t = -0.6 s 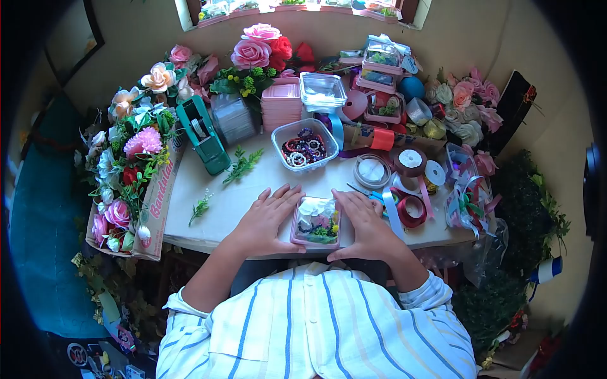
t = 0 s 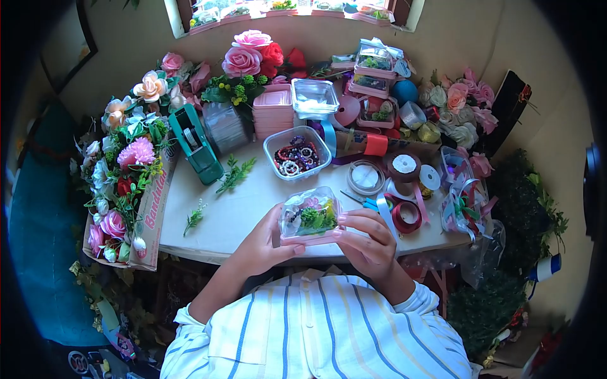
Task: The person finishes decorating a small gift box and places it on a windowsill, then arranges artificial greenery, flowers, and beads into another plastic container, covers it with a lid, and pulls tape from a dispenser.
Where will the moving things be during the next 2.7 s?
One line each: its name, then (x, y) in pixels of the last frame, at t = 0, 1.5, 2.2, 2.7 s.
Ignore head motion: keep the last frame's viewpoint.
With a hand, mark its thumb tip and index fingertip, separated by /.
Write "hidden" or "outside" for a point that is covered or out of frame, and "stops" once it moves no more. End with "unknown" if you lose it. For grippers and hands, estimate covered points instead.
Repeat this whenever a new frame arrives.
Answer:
small pink gift box with clear lid: (311, 217) (303, 244) (262, 237) (199, 237)
left hand: (306, 248)/(298, 204) (296, 261)/(290, 218) (246, 240)/(250, 214) (172, 239)/(191, 225)
right hand: (334, 240)/(334, 233) (332, 219)/(330, 228) (290, 198)/(292, 195) (191, 147)/(203, 157)

